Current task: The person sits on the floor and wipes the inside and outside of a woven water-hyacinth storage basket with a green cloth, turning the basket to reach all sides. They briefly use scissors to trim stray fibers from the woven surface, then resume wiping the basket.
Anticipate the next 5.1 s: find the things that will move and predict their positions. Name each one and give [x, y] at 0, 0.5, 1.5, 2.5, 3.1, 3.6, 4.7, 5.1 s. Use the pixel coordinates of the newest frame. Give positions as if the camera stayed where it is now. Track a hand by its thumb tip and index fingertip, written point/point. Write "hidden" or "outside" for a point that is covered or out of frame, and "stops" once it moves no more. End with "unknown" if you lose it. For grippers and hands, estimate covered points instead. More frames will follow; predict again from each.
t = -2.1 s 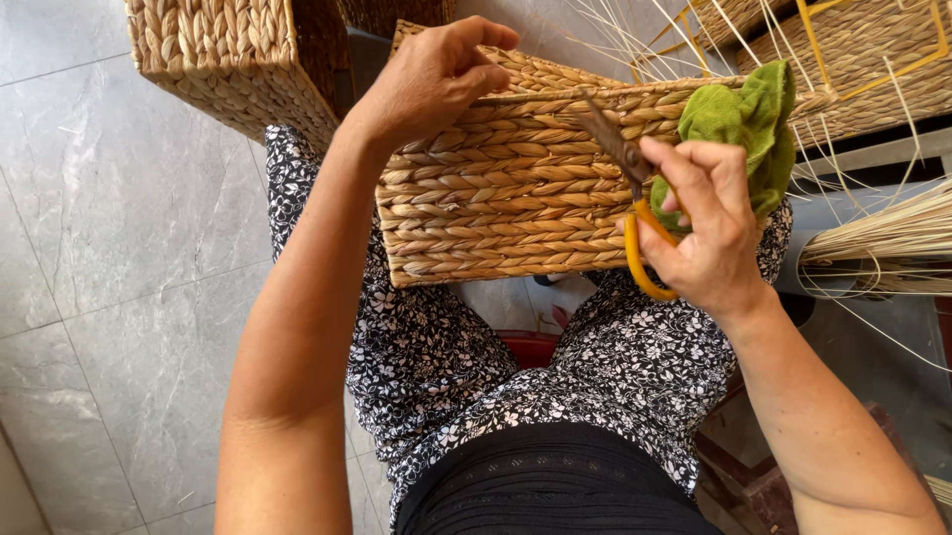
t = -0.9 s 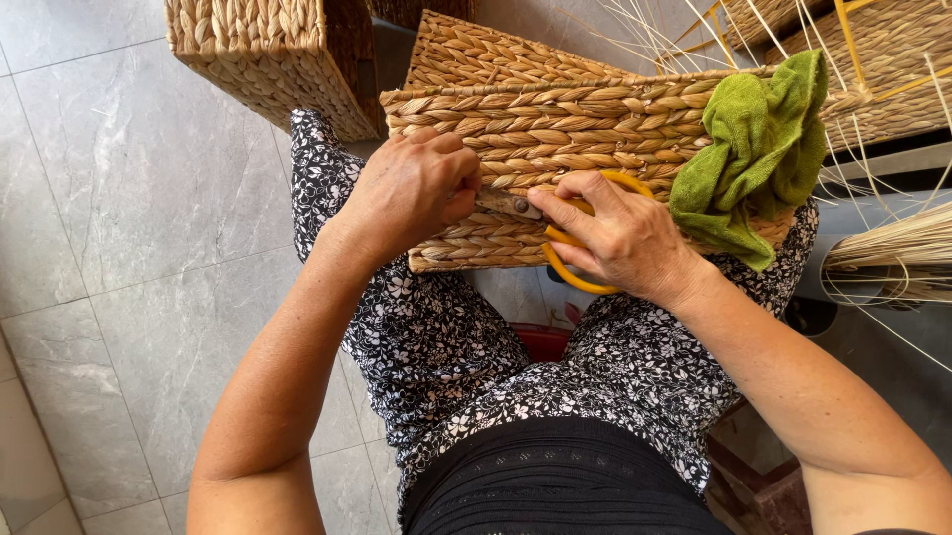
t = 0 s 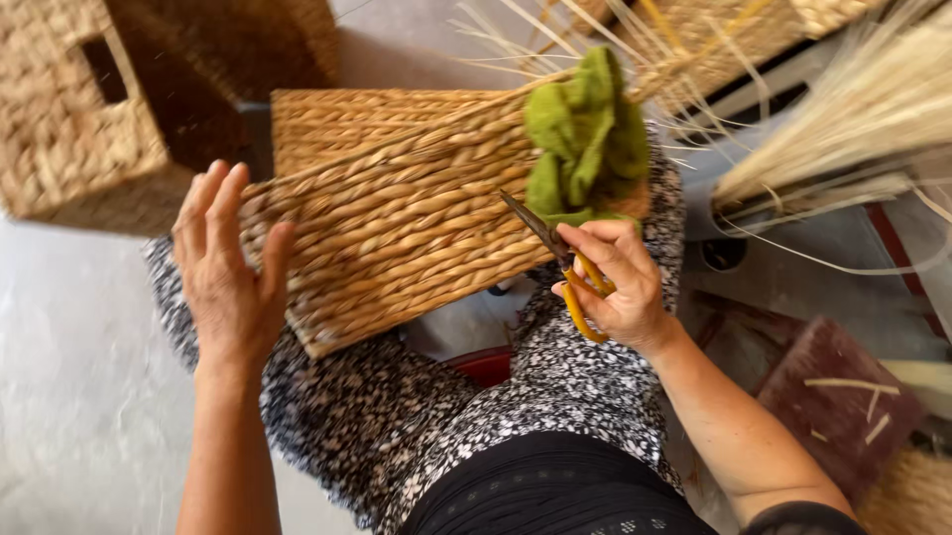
woven water-hyacinth basket: [439, 215] [425, 219] [438, 215] [426, 215] [423, 213] [439, 213] [460, 201] [463, 202]
green cloth: [586, 141] [586, 141] [586, 141] [586, 141] [586, 141] [586, 141] [479, 226] [606, 192]
yellow-handled scissors: [565, 260] [753, 281] [751, 227] [770, 288] [749, 214] [757, 218] stops
left hand: [285, 226]/[246, 180] [266, 199]/[244, 173] [260, 201]/[249, 181] [265, 197]/[244, 173] [258, 200]/[240, 179] [260, 202]/[251, 180] [260, 197]/[265, 191] [263, 185]/[270, 183]
right hand: [553, 285]/[564, 232] [749, 273]/[769, 257] [746, 207]/[768, 182] [765, 275]/[787, 256] [741, 198]/[761, 170] [816, 218]/[850, 195] [432, 272]/[415, 263] [556, 215]/[560, 188]

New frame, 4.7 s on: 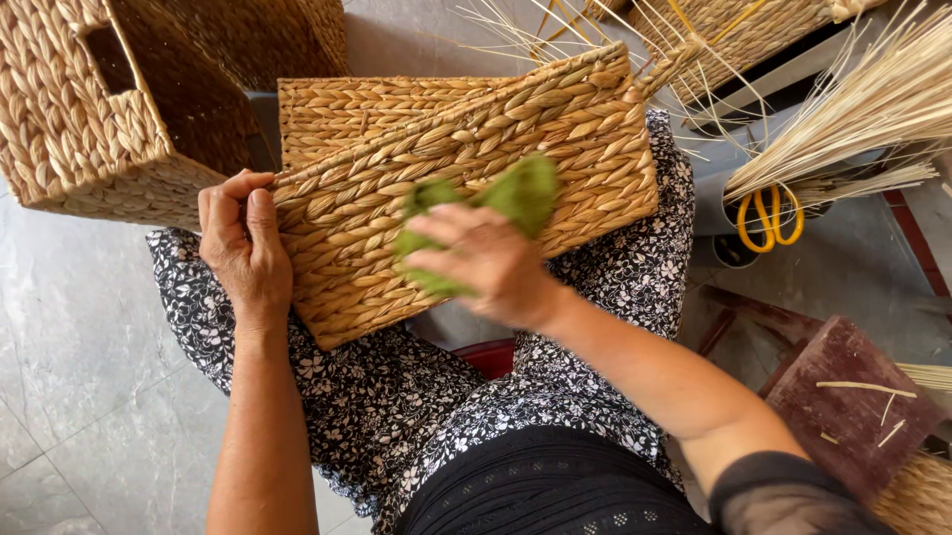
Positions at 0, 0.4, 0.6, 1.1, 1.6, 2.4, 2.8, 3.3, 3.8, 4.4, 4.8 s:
woven water-hyacinth basket: [461, 193] [464, 194] [462, 189] [461, 187] [463, 188] [467, 185] [454, 190] [455, 188] [449, 184] [436, 187] [439, 209]
green cloth: [479, 220] [609, 187] [471, 250] [575, 208] [476, 248] [623, 168] [627, 170] [636, 177] [625, 176] [627, 172] [646, 204]
left hand: [259, 187]/[265, 182] [262, 176]/[270, 173] [257, 179]/[263, 178] [259, 179]/[265, 178] [260, 178]/[263, 176] [304, 181]/[280, 159] [525, 262]/[481, 164] [529, 256]/[480, 163] [541, 244]/[498, 165] [540, 171]/[530, 116] [637, 66]/[588, 82]
right hand: [431, 265]/[413, 256] [559, 209]/[562, 181] [412, 300]/[397, 275] [521, 248]/[511, 233] [414, 292]/[402, 272] [625, 178]/[620, 140] [631, 183]/[630, 142] [638, 192]/[640, 150] [605, 194]/[614, 155] [641, 164]/[656, 127] [666, 186]/[668, 159]

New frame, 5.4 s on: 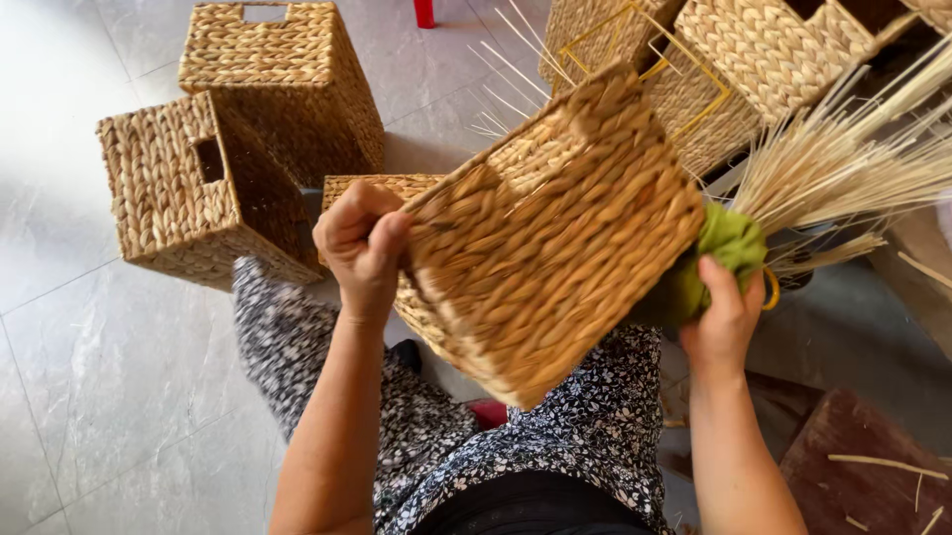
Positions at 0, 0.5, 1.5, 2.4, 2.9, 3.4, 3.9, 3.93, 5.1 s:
woven water-hyacinth basket: [535, 238] [504, 291] [477, 291] [478, 290] [480, 299] [478, 292] [475, 304] [475, 303] [478, 292]
green cloth: [707, 260] [440, 336] [403, 399] [383, 417] [574, 255] [410, 360] [545, 259] [554, 271] [422, 386]
left hand: [403, 204]/[395, 219] [344, 275]/[352, 293] [346, 285]/[365, 290] [332, 277]/[354, 280] [340, 271]/[362, 276] [331, 276]/[356, 280] [329, 272]/[356, 281] [328, 271]/[355, 281] [320, 269]/[347, 278]
right hand: [712, 266]/[727, 229] [431, 436]/[414, 373] [388, 455]/[340, 441] [365, 489]/[326, 474] [552, 301]/[559, 268] [391, 413]/[354, 396] [516, 312]/[520, 275] [504, 329]/[499, 296] [398, 465]/[354, 443]

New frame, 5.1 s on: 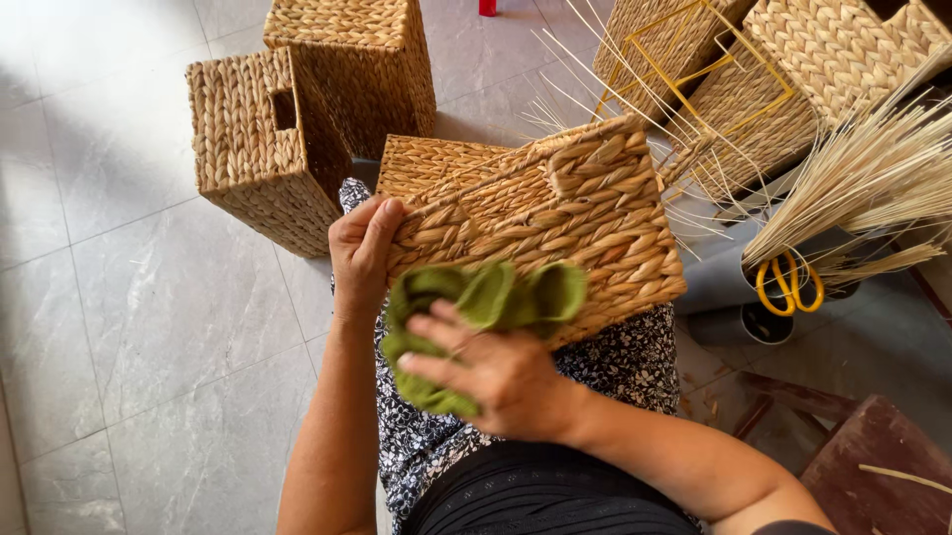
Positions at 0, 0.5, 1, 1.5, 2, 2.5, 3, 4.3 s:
woven water-hyacinth basket: [533, 245] [541, 247] [534, 245] [547, 260] [534, 263] [535, 262] [532, 263] [524, 271]
green cloth: [473, 324] [642, 194] [451, 271] [656, 181] [657, 190] [657, 193] [657, 194] [679, 242]
left hand: [390, 204]/[411, 219] [408, 208]/[422, 220] [365, 205]/[405, 227] [403, 203]/[427, 224] [427, 220]/[426, 205] [432, 227]/[435, 205] [408, 195]/[406, 196] [566, 169]/[547, 179]
right hand: [442, 395]/[408, 363] [599, 255]/[601, 214] [407, 344]/[371, 298] [653, 206]/[660, 158] [649, 217]/[666, 169] [647, 221]/[666, 175] [644, 219]/[665, 175] [682, 254]/[683, 219]

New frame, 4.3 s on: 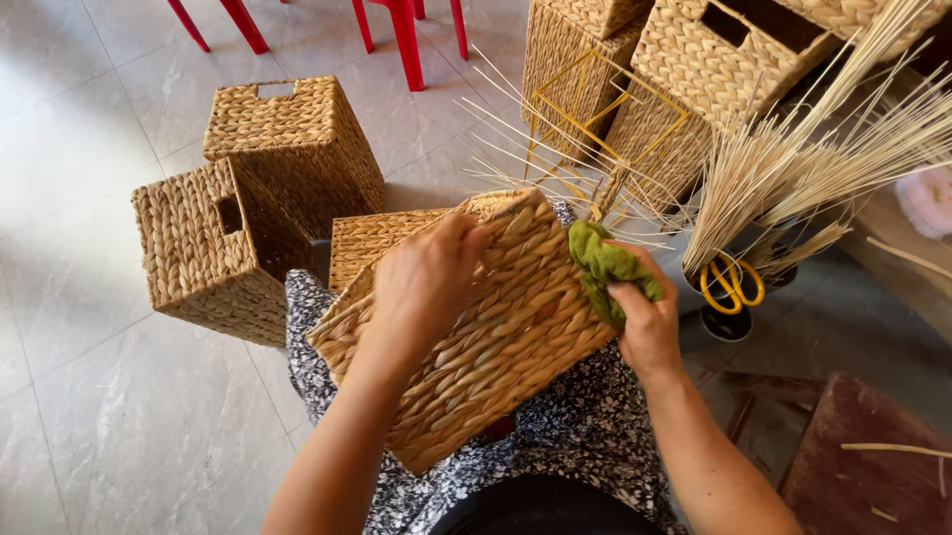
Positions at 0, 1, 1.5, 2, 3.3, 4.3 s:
woven water-hyacinth basket: [469, 327] [487, 275] [461, 281] [465, 281] [440, 290] [436, 291]
green cloth: [607, 270] [667, 216] [576, 214] [454, 270] [574, 249] [566, 218]
left hand: [481, 230]/[470, 240] [286, 233]/[317, 238] [329, 244]/[336, 262] [322, 246]/[337, 261] [305, 243]/[319, 258] [297, 242]/[313, 257]
right hand: [612, 281]/[605, 249] [672, 215]/[656, 204] [579, 222]/[581, 201] [436, 318]/[409, 285] [549, 289]/[548, 250] [541, 248]/[543, 206]

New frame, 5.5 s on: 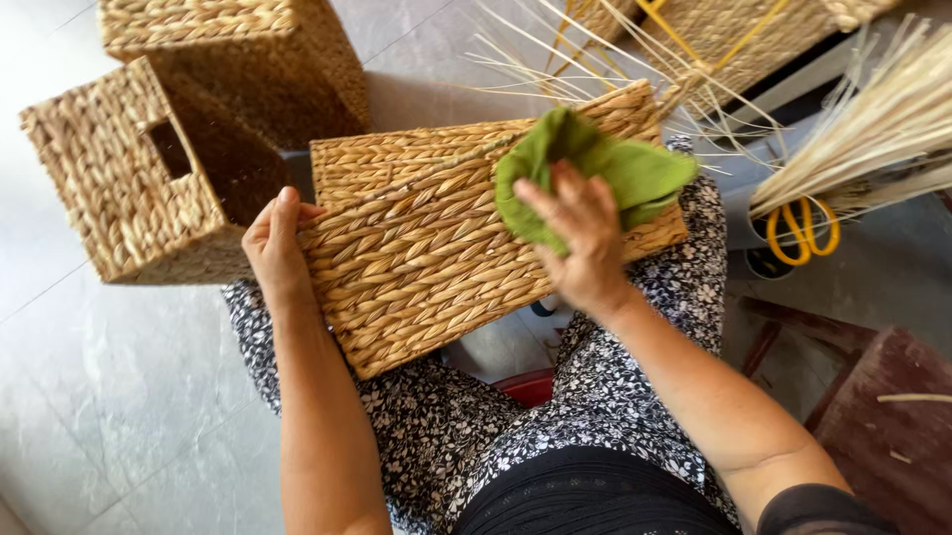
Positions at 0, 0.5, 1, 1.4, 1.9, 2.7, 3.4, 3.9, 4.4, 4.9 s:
woven water-hyacinth basket: [483, 230] [491, 228] [488, 229] [474, 228] [460, 238] [458, 222] [510, 263] [500, 250] [517, 238] [509, 233]
green cloth: [583, 178] [446, 302] [605, 222] [399, 293] [670, 203] [650, 168] [656, 81] [670, 41] [467, 195] [561, 177]
left hand: [286, 194]/[313, 209] [281, 198]/[306, 210] [285, 189]/[313, 204] [269, 197]/[297, 213] [243, 207]/[277, 204] [278, 263]/[290, 246] [257, 141]/[298, 158] [241, 142]/[310, 149] [262, 140]/[310, 145] [265, 130]/[312, 137]
right hand: [530, 227]/[524, 188] [440, 369]/[415, 345] [545, 269]/[540, 233] [396, 366]/[353, 343] [649, 223]/[669, 183] [635, 180]/[654, 139] [670, 61]/[675, 43] [678, 48]/[680, 26] [448, 270]/[424, 229] [506, 243]/[496, 201]

